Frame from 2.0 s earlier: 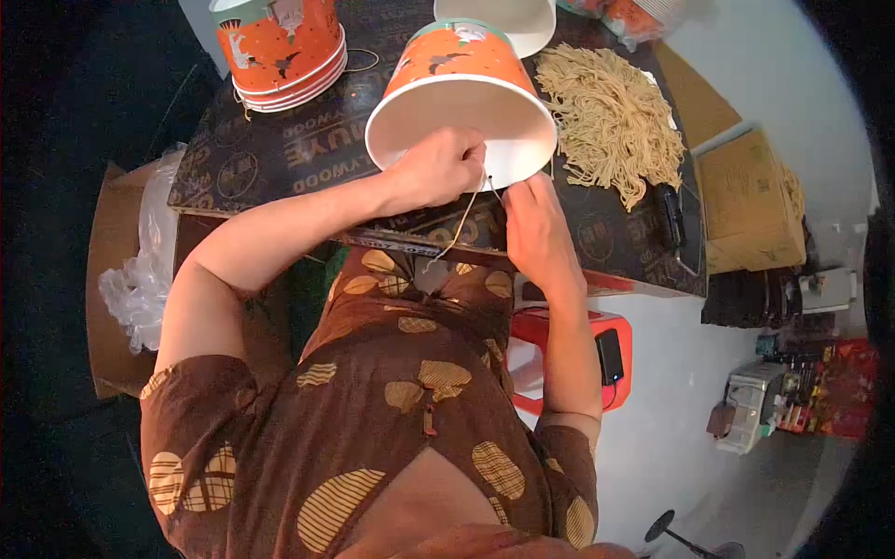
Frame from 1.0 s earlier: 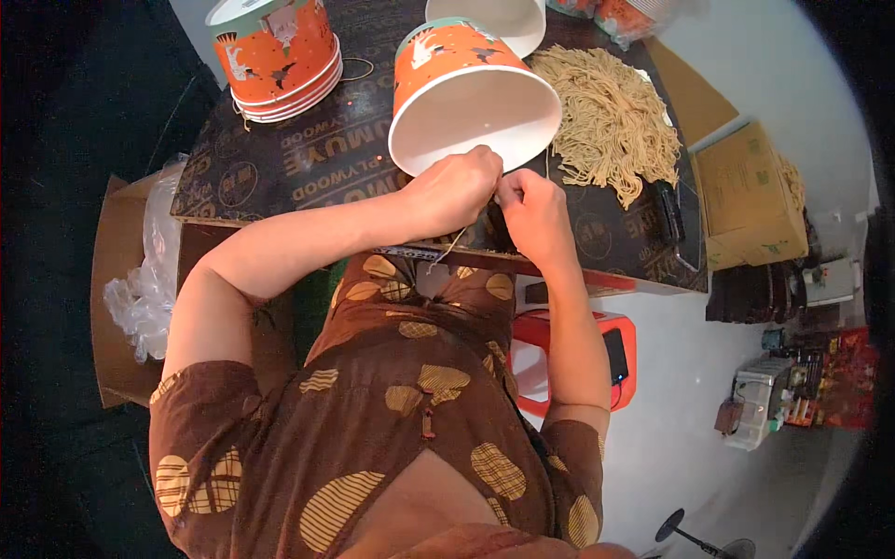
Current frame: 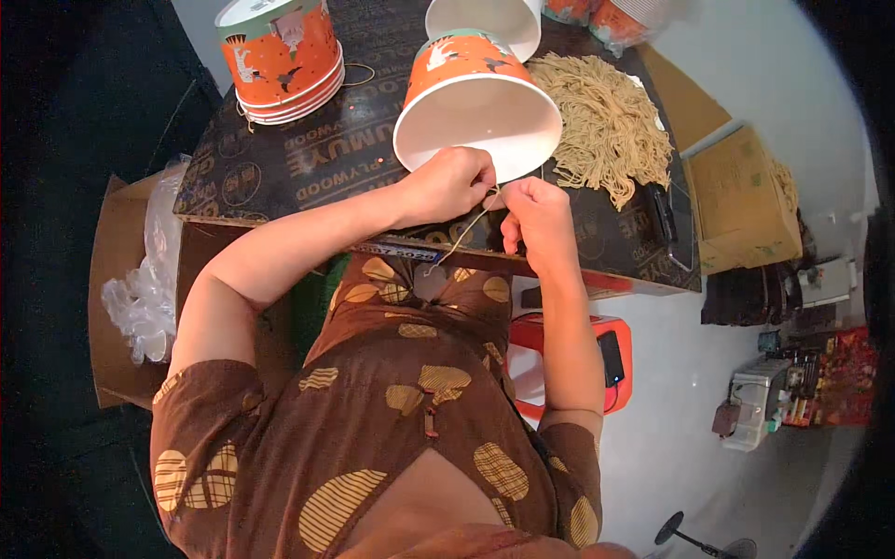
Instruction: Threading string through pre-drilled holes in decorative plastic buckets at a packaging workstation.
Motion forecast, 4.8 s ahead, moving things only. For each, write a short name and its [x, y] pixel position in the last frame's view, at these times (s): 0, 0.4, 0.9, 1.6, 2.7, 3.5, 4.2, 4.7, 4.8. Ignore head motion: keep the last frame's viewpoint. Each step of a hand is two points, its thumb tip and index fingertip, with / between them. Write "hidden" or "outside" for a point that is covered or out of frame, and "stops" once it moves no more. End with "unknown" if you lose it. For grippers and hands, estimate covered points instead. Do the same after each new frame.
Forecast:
orange decorated bucket: [474, 101] [486, 103] [490, 101] [466, 106] [458, 111] [469, 112] stops
tan handle string: [464, 232] [464, 240] [471, 233] [478, 250] [480, 257] [475, 258] [484, 257] stops

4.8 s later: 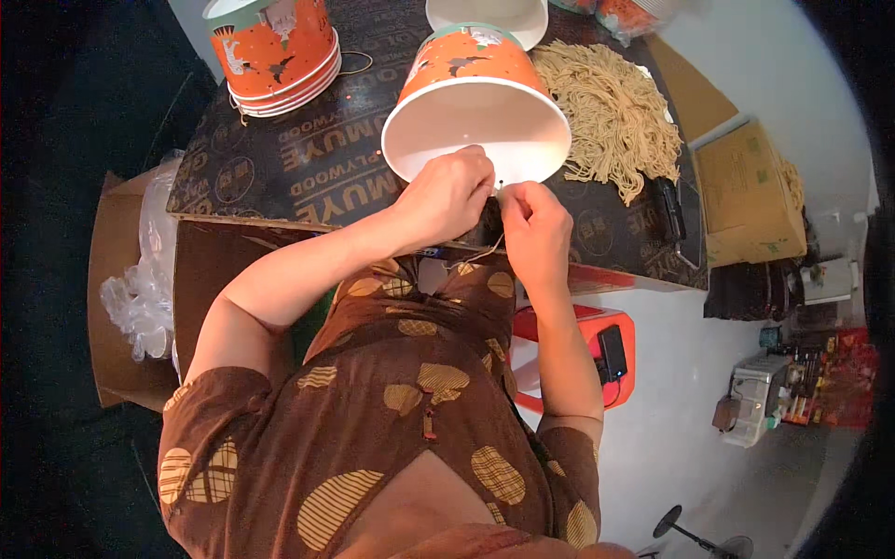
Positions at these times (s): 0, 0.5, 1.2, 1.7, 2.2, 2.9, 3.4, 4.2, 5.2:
orange decorated bucket: [475, 101] [468, 102] [474, 108] [451, 84] [433, 115] [394, 90] [371, 77] [451, 118] [452, 110]
tan handle string: [489, 252] [490, 253] [514, 198] [471, 199] [464, 245] [442, 205] [425, 205] [440, 247] [446, 236]
left hand: [482, 188]/[478, 188] [471, 187]/[462, 184] [440, 63]/[429, 60] [400, 109]/[414, 119] [387, 154]/[407, 154] [358, 137]/[378, 137] [347, 131]/[367, 126] [415, 163]/[437, 164] [397, 155]/[413, 171]
right hand: [507, 197]/[511, 198] [508, 206]/[515, 205] [503, 249]/[505, 247] [523, 278]/[519, 274] [626, 261]/[625, 244] [601, 247]/[599, 228] [590, 244]/[588, 227] [545, 232]/[550, 226] [517, 182]/[513, 184]

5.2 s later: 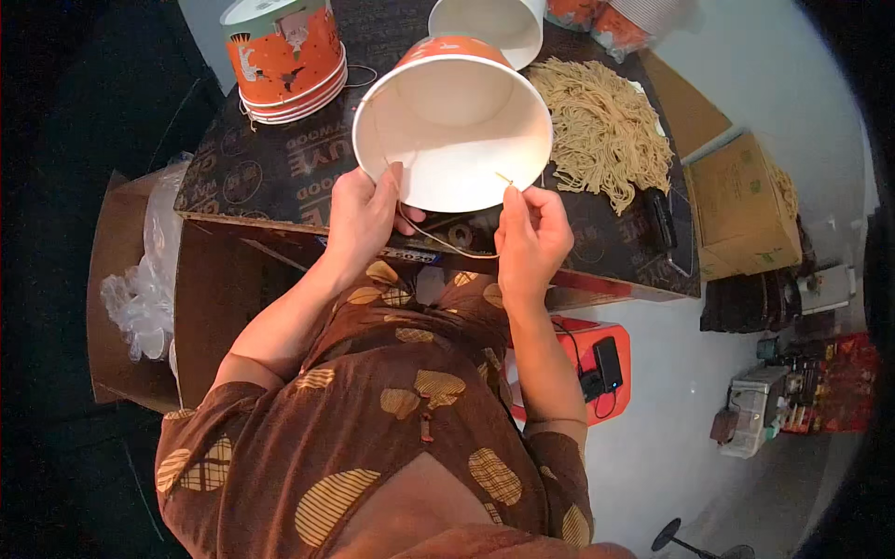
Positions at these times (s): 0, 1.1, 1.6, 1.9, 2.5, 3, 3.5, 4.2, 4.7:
orange decorated bucket: [452, 123] [441, 117] [444, 125] [443, 120] [440, 114] [436, 116] [439, 110] [459, 113] [457, 114]
tan handle string: [445, 243] [459, 248] [437, 232] [440, 234] [469, 194] stops
left hand: [400, 165]/[414, 181] [478, 180]/[472, 177] [384, 237]/[383, 195] [421, 203]/[455, 187] [483, 160]/[468, 167] [479, 172]/[473, 182] [486, 163]/[481, 179] [487, 191]/[483, 195] [479, 194]/[482, 191]
right hand: [512, 192]/[508, 194] [492, 184]/[499, 193] [497, 181]/[498, 195] [492, 185]/[498, 197] [487, 181]/[493, 195] [488, 179]/[493, 200] [491, 190]/[495, 202] [500, 189]/[502, 191] [504, 194]/[502, 185]

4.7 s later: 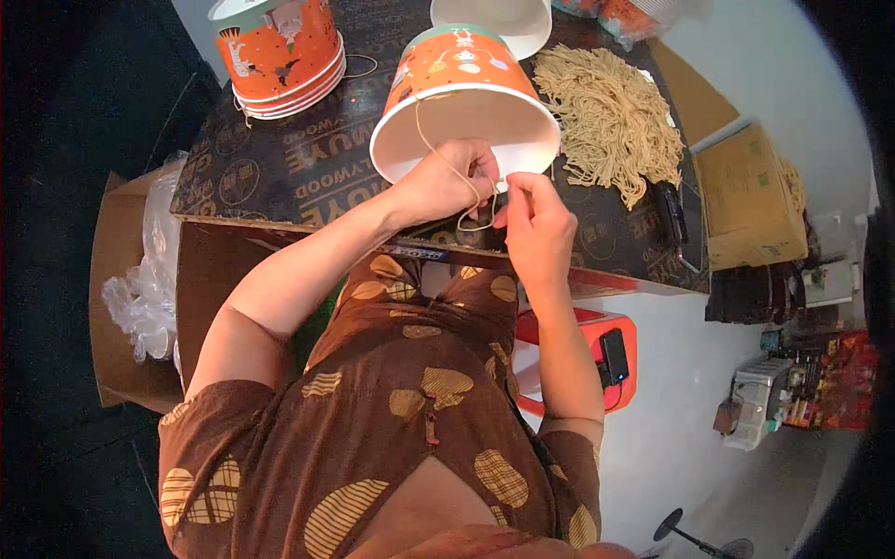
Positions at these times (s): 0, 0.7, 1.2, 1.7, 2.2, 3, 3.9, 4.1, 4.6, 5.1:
tan handle string: [471, 189] [470, 166] [459, 176] [452, 169] [449, 171] [427, 190] [430, 184] [428, 184] [419, 201] [413, 205]
left hand: [486, 188]/[490, 184] [489, 185]/[488, 186] [485, 193]/[483, 188] [493, 184]/[498, 172] [481, 196]/[494, 178] [482, 184]/[479, 183] [481, 183]/[485, 168] [480, 181]/[484, 168] [479, 178]/[479, 179] [475, 170]/[471, 177]
right hand: [513, 187]/[511, 178] [503, 195]/[506, 193] [512, 182]/[515, 174] [507, 186]/[510, 168] [510, 191]/[506, 171] [506, 189]/[505, 174] [502, 187]/[498, 172] [500, 188]/[498, 174] [500, 195]/[508, 192] [513, 205]/[516, 207]

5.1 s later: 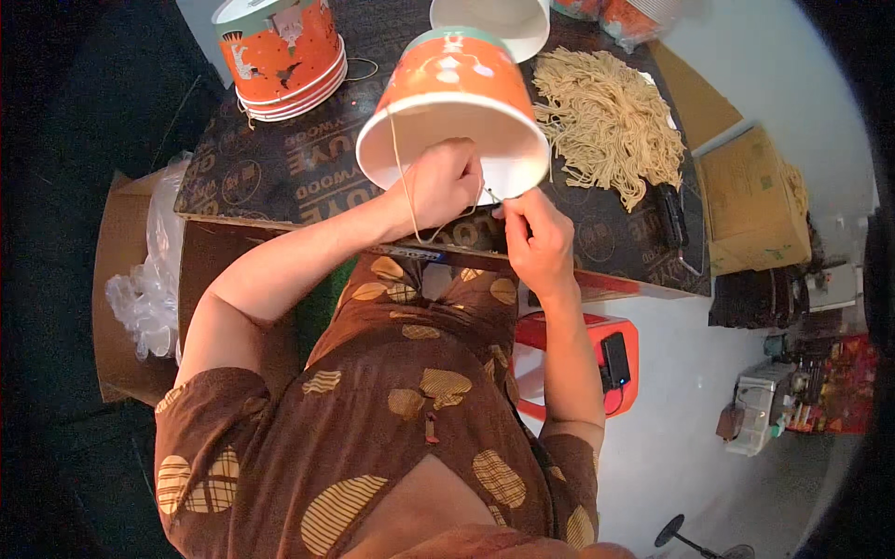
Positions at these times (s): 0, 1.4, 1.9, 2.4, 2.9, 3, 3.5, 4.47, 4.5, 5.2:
orange decorated bucket: [452, 109] [465, 107] [459, 106] [464, 106] [456, 101] [456, 103] [455, 105] [454, 97] [454, 97] [438, 92]
tan handle string: [411, 207] [427, 181] [424, 194] [437, 204] [446, 183] [443, 184] [444, 182] [459, 173] [459, 173] [449, 170]
left hand: [473, 173]/[468, 179] [494, 178]/[484, 196] [494, 179]/[486, 196] [490, 179]/[483, 196] [492, 169]/[485, 189] [493, 170]/[484, 191] [494, 177]/[481, 191] [486, 176]/[483, 182] [487, 174]/[484, 178] [481, 161]/[479, 160]
right hand: [510, 207]/[513, 209] [500, 185]/[500, 177] [512, 197]/[518, 196] [512, 205]/[518, 206] [526, 197]/[526, 176] [513, 191]/[512, 169] [508, 187]/[513, 187] [505, 186]/[512, 187] [505, 185]/[512, 188] [512, 184]/[508, 170]

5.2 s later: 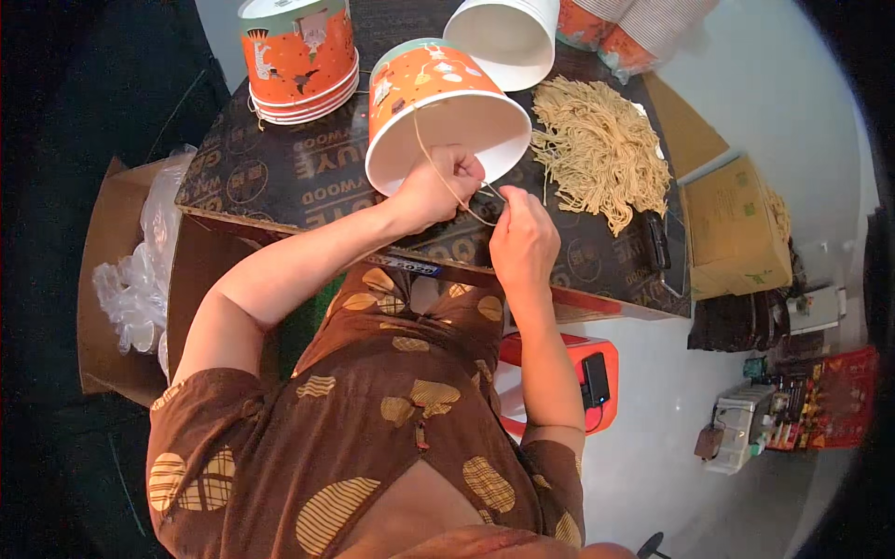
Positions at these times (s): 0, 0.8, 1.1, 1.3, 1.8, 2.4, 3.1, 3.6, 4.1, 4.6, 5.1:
left hand: [480, 181]/[478, 180] [476, 182]/[474, 181] [478, 184]/[475, 181] [479, 185]/[476, 182] [477, 181]/[473, 180] [465, 187]/[462, 187] [465, 189]/[459, 196] [468, 182]/[463, 195] [462, 192]/[452, 211] [460, 189]/[455, 195] [460, 189]/[454, 200]
right hand: [508, 204]/[505, 191] [503, 211]/[492, 198] [503, 209]/[497, 192] [496, 207]/[492, 194] [483, 200]/[487, 200] [481, 195]/[485, 193] [480, 191]/[485, 188] [477, 194]/[477, 186] stops

